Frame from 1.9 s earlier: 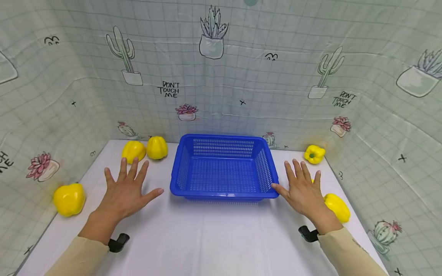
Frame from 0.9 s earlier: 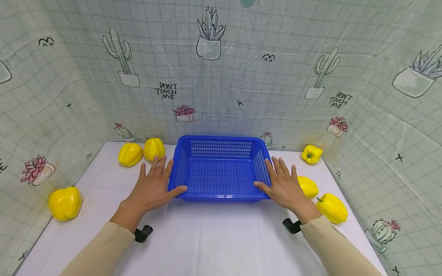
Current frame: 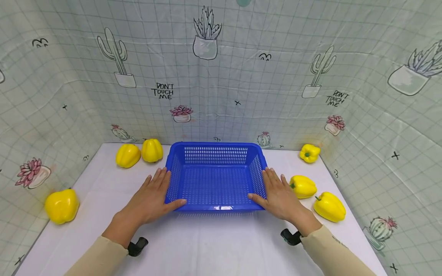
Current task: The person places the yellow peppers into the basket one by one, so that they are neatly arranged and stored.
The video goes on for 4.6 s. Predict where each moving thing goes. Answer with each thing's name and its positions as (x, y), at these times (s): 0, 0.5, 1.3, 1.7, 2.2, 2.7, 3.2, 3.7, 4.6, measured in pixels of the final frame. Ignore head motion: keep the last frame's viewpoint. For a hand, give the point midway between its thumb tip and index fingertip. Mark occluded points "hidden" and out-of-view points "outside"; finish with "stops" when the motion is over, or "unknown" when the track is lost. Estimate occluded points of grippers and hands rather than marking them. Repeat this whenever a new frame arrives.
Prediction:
left hand: (180, 184) (173, 193) stops
right hand: (258, 181) (254, 189) (258, 188) (285, 184) (313, 196) (323, 202) (322, 206) (324, 205) (323, 201)

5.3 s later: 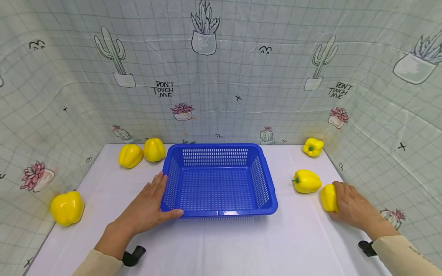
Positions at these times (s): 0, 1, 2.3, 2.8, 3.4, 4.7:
yellow bell pepper: (330, 198) (302, 169) (235, 153) (219, 153) (203, 159) (192, 169)
right hand: (331, 197) (302, 170) (238, 153) (222, 153) (206, 159) (195, 171)

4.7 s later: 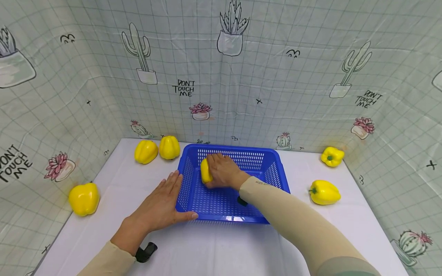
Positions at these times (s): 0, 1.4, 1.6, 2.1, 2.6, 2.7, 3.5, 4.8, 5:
right hand: (209, 172) (206, 172) (206, 173) (202, 173) (204, 173) (206, 172) (244, 161) (320, 191) (321, 190)

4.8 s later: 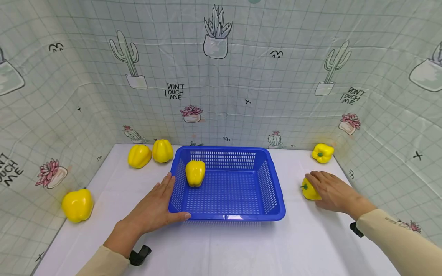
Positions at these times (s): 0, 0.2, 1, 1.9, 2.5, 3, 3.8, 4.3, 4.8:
yellow bell pepper: (312, 189) (312, 189) (311, 187) (311, 187) (309, 186) (308, 180) (296, 166) (271, 157) (245, 154)
right hand: (310, 187) (311, 186) (311, 184) (311, 187) (308, 186) (306, 179) (295, 166) (271, 157) (246, 154)

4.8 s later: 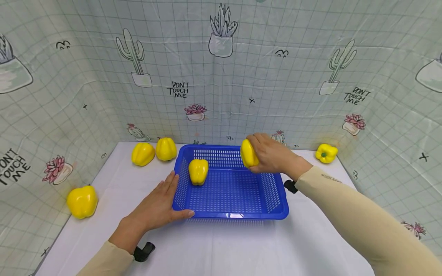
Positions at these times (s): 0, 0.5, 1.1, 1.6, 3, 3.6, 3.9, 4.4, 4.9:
yellow bell pepper: (249, 153) (234, 158) (224, 168) (222, 173) (224, 173) stops
right hand: (250, 153) (234, 158) (225, 168) (223, 173) (225, 167) (260, 150) (286, 144) (316, 151) (323, 151)

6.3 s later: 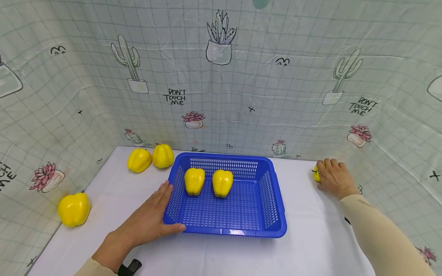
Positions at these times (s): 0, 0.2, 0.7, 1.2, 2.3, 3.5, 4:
yellow bell pepper: (318, 173) (315, 176) (307, 184) (306, 190) (307, 191) (294, 178) (283, 175)
right hand: (320, 173) (316, 174) (308, 179) (308, 185) (309, 188) (297, 173) (287, 168)

